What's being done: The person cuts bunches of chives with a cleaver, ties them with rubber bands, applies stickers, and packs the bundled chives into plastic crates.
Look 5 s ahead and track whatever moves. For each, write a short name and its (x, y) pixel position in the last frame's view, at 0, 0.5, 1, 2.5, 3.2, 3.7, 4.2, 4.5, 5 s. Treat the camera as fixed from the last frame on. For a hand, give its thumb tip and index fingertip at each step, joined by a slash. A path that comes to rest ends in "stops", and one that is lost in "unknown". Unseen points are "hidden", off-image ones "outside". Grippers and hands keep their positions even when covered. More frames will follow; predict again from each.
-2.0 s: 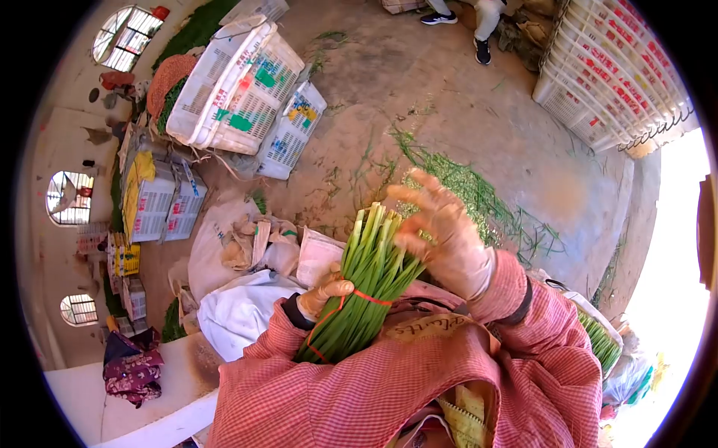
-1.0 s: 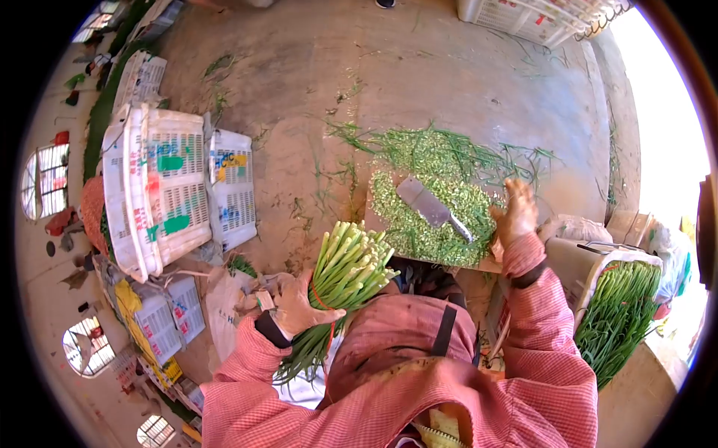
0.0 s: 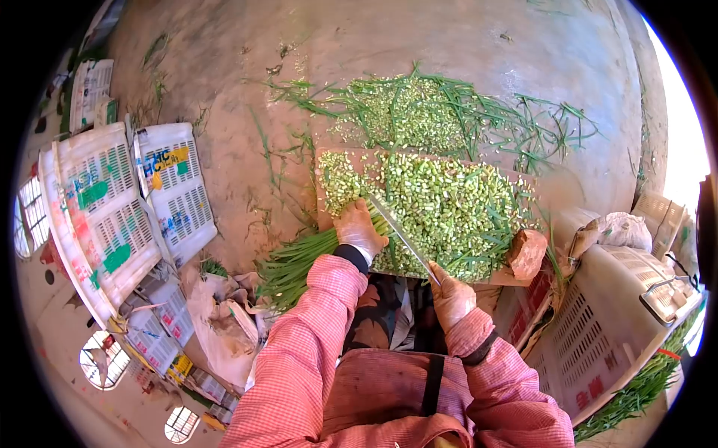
chive bunch tied with red band: (320, 253) (320, 252) (317, 256) (145, 425) (250, 419) outside (270, 421) (274, 425) (279, 423)
steel cleaver: (402, 237) (394, 228) (371, 197) outside stops
left hand: (383, 237)/(360, 205) (386, 235)/(361, 201) (384, 237)/(363, 205) (140, 436)/(131, 406) outside outside/(295, 445) outside/(302, 435) outside/(305, 437) (322, 446)/(306, 421)
right hand: (431, 278)/(432, 262) (415, 260)/(418, 254) (398, 235)/(401, 225) unknown

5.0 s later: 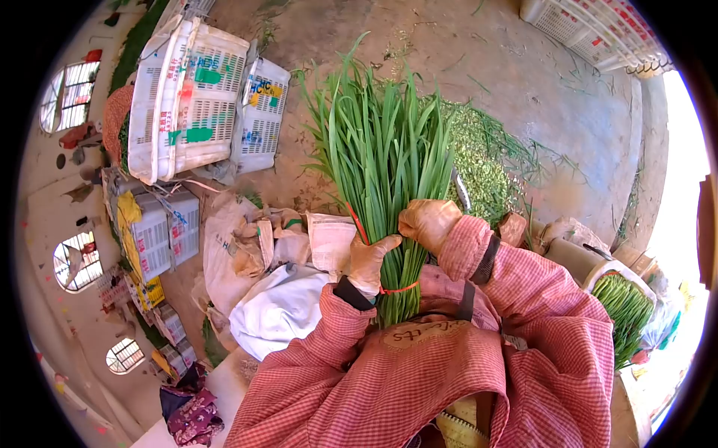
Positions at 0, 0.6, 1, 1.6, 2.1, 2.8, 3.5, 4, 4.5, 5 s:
chive bunch tied with red band: (387, 202) (382, 208) (392, 205) (390, 214) (404, 203) (417, 220) (429, 217) (438, 219) (431, 224) (424, 228)
left hand: (396, 239)/(391, 220) (390, 239)/(378, 218) (396, 245)/(392, 225) (385, 237)/(384, 220) (397, 213)/(400, 205) (399, 242)/(400, 223) (392, 244)/(403, 219) (435, 222)/(435, 207) (402, 228)/(407, 213) (403, 222)/(412, 212)
right hand: (402, 230)/(400, 212) (394, 273)/(399, 270) (403, 226)/(439, 189) (426, 232)/(442, 216) (414, 263)/(415, 224) (440, 239)/(431, 230) (452, 238)/(434, 232) (472, 237)/(457, 222) (445, 244)/(446, 228) (464, 239)/(454, 232)

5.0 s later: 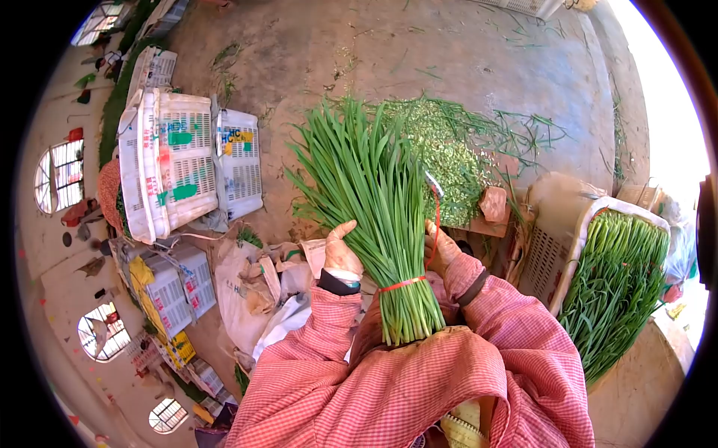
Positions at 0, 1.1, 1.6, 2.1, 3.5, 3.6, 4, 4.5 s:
chive bunch tied with red band: (381, 224) (372, 210) (393, 209) (394, 207) (311, 133) (315, 200) (350, 315) (360, 323)
left hand: (352, 223)/(361, 212) (344, 210)/(354, 195) (357, 234)/(372, 202) (367, 239)/(383, 205) (304, 221)/(320, 187) (296, 278)/(312, 242) (333, 372)/(342, 361) (339, 383)/(356, 376)
right hand: (428, 225)/(421, 221) (531, 238)/(537, 185) (417, 145)/(399, 126) (467, 33)/outside outside (403, 65)/(408, 64) (533, 189)/(537, 151) (509, 199)/(487, 171)

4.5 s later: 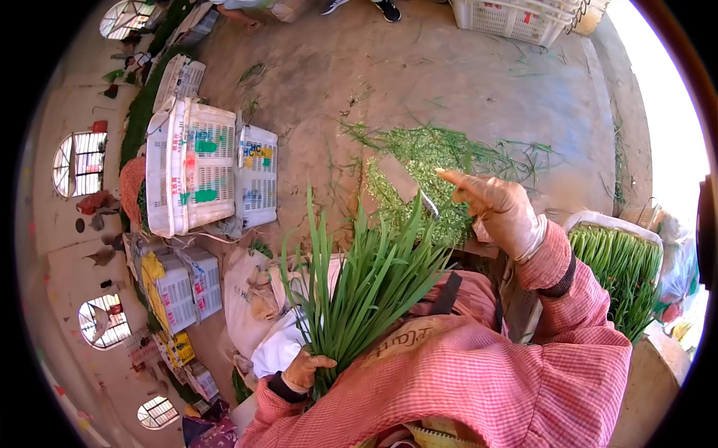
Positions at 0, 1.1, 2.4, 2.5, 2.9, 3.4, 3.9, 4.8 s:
chive bunch tied with red band: (348, 314) (231, 164) (265, 254) (289, 269) (298, 268) (313, 270) (328, 271) (326, 274)
left hand: (324, 367)/(339, 360) (209, 175)/(220, 166) (245, 268)/(279, 231) (271, 287)/(306, 251) (297, 297)/(310, 266) (310, 302)/(318, 272) (311, 295)/(329, 276) (311, 294)/(332, 282)
right hand: (467, 204)/(447, 180) (356, 223)/(324, 182) (377, 232)/(375, 208) (360, 228)/(350, 208) (322, 219)/(324, 191) (335, 224)/(340, 210) (400, 165)/(400, 134) (375, 259)/(363, 252)

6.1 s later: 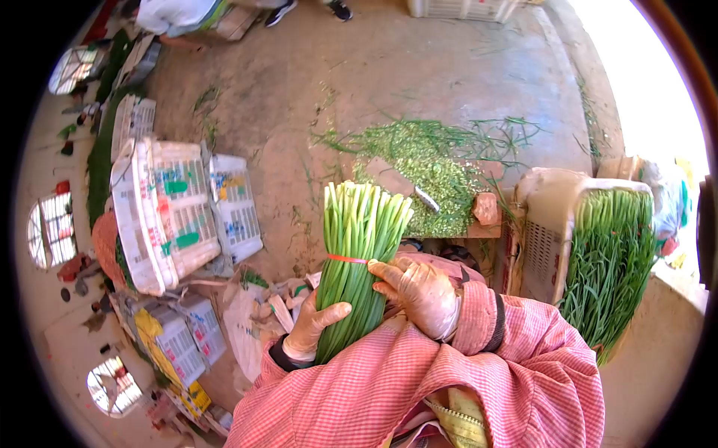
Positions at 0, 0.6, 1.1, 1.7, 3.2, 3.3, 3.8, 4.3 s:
chive bunch tied with red band: (355, 274) (456, 232) (551, 331) hidden (615, 299) (613, 299) (611, 292) (613, 286)
left hand: (347, 308)/(354, 282) (436, 267)/(442, 251) (529, 236)/(515, 222) (606, 363)/(611, 357) (628, 325)/(625, 318) (628, 323)/(624, 315) (626, 314)/(625, 309) (633, 288)/(636, 284)
right hand: (378, 294)/(375, 267) (361, 248)/(343, 216) (565, 385)/(604, 333) unknown

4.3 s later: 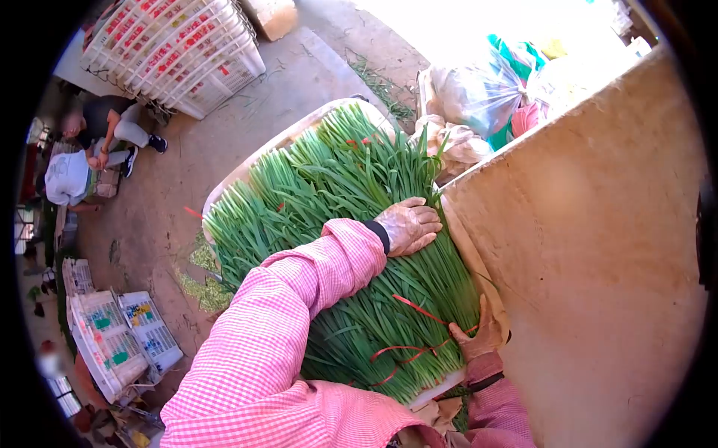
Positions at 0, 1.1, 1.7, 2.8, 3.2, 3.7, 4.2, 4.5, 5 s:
chive bunch tied with red band: (440, 246) (449, 242) (428, 246) (456, 244) stops
left hand: (430, 237)/(439, 226) (431, 232)/(438, 222) (429, 237)/(440, 222) (323, 375)/(266, 358) (283, 277)/(235, 266) (281, 266)/(247, 252) (306, 414)/(306, 402) (334, 393)/(330, 374) (303, 432)/(311, 416)
right hand: (450, 329)/(485, 298) (430, 152)/(433, 140) (368, 185)/(355, 152) (345, 372)/(360, 339) (285, 279)/(276, 241) (284, 271)/(280, 239) (366, 378)/(363, 366) (344, 390)/(344, 380) outside

